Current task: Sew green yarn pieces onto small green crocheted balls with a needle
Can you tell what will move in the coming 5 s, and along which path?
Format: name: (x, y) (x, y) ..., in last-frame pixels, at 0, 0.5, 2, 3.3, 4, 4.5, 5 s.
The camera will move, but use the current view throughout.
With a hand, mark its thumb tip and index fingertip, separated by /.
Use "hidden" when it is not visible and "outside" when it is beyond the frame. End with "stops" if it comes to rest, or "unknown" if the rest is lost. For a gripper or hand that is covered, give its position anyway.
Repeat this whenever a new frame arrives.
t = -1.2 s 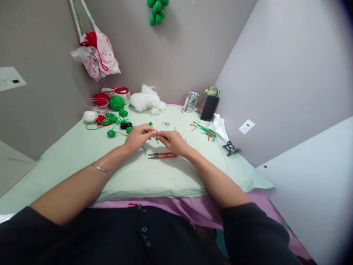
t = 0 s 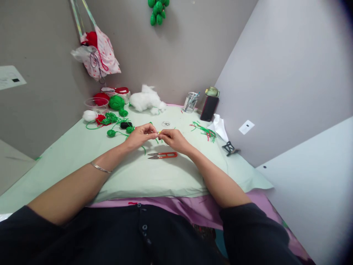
needle with black thread: (158, 134) (156, 131) (157, 131) (158, 133) (158, 133) (156, 129) (156, 117)
left hand: (160, 135)/(156, 135) (154, 128)/(149, 126) (155, 129)/(149, 132) (158, 136)/(159, 138) (160, 136)/(156, 134) (150, 124)/(145, 122) (129, 109)/(125, 108)
right hand: (160, 136)/(160, 142) (162, 133)/(160, 138) (162, 132)/(161, 136) (160, 134)/(160, 138) (159, 137)/(159, 143) (164, 134)/(162, 139) (184, 124)/(181, 128)

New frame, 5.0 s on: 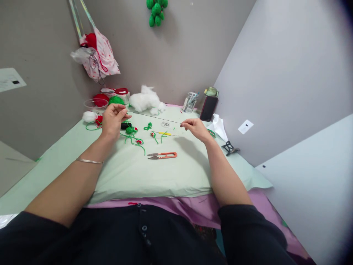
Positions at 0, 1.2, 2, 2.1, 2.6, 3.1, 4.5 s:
needle with black thread: (155, 118) (175, 123) (178, 125) (177, 125) (195, 128) (183, 133) (159, 134)
small red and green crocheted piece: (139, 141) (139, 141) (139, 141) (139, 141) (139, 141) (139, 141) (153, 130)
left hand: (129, 110)/(124, 109) (150, 131)/(147, 133) (151, 131)/(149, 133) (151, 129)/(148, 130) (145, 137)/(151, 134) (144, 139)/(149, 138) (154, 132)/(152, 128)
right hand: (183, 124)/(181, 128) (207, 108)/(209, 113) (206, 108)/(209, 112) (205, 108)/(208, 112) (195, 110)/(196, 113) (178, 120)/(179, 122) (160, 134)/(159, 136)

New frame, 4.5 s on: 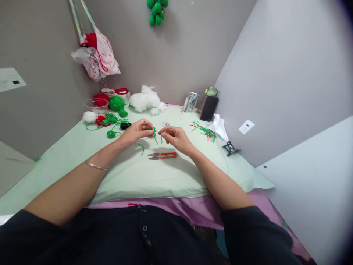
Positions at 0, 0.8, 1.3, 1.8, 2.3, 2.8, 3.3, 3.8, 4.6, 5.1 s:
needle with black thread: (159, 134) (159, 134) (159, 136) (158, 134) (159, 134) (159, 134) (160, 132) (161, 133) (162, 138) (173, 131)
small red and green crocheted piece: (153, 130) (153, 131) (153, 133) (153, 131) (154, 131) (155, 131) (156, 130) (158, 132) (157, 132) (160, 141)
left hand: (154, 132)/(152, 128) (155, 131)/(153, 129) (156, 136)/(154, 134) (154, 130)/(155, 129) (154, 130)/(155, 129) (155, 131)/(156, 129) (156, 130)/(156, 127) (157, 132)/(157, 129) (159, 134)/(157, 130) (162, 143)/(159, 140)
right hand: (161, 134)/(159, 136) (162, 135)/(160, 136) (162, 138)/(158, 140) (163, 136)/(159, 137) (162, 136)/(159, 137) (162, 134)/(159, 136) (161, 132)/(160, 133) (161, 134)/(159, 135) (160, 134)/(158, 132) (179, 115)/(180, 120)

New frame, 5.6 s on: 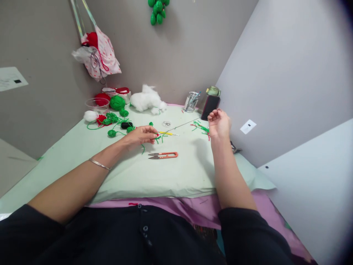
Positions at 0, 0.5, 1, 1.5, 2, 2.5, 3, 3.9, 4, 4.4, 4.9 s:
needle with black thread: (185, 124) (167, 133) (162, 136) (162, 136) (163, 136) (162, 137) (163, 138) (160, 140) (160, 140) (159, 142) (158, 142)
right hand: (218, 108)/(220, 110) (171, 130)/(166, 125) (163, 136)/(162, 138) (167, 136)/(161, 127) (168, 137)/(161, 129) (163, 136)/(159, 129) (163, 132)/(160, 132) (161, 134)/(160, 137) (161, 135)/(160, 138) (161, 140)/(160, 142) (160, 141)/(159, 143)

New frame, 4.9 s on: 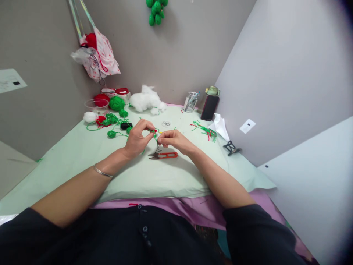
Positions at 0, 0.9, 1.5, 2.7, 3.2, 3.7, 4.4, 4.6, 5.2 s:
needle with black thread: (158, 143) (156, 143) (159, 139) (186, 125) (168, 130) (166, 135) stops
right hand: (160, 141)/(159, 143) (157, 142)/(157, 145) (161, 133)/(161, 136) (208, 108)/(209, 112) (170, 126)/(168, 127) (167, 132)/(165, 135) (165, 134)/(164, 134) stops

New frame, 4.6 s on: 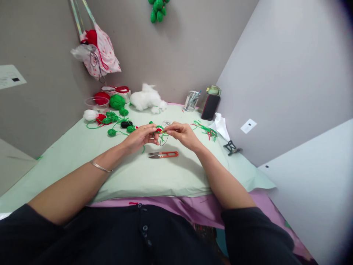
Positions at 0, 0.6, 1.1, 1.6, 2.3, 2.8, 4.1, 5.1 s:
orange thread snips: (164, 155) (164, 155) (164, 155) (164, 155) (164, 155) (164, 155) (170, 137) (163, 132)
needle with black thread: (164, 135) (165, 136) (159, 133) (174, 128) (162, 137) (163, 140) (147, 131) (149, 138)
small red and green crocheted piece: (159, 130) (161, 130) (158, 130) (155, 131) (158, 131) (158, 131) (154, 124) (157, 131)
left hand: (159, 129)/(157, 134) (161, 130)/(161, 130) (161, 133)/(158, 134) (157, 131)/(153, 131) (159, 132)/(155, 130) (160, 133)/(156, 131) (155, 126)/(150, 123) (159, 133)/(158, 131)
right hand: (167, 132)/(164, 132) (164, 131)/(166, 133) (161, 133)/(158, 131) (198, 109)/(195, 115) (164, 134)/(161, 135) (166, 135)/(163, 138) (172, 138)/(171, 143) (167, 133)/(167, 139)

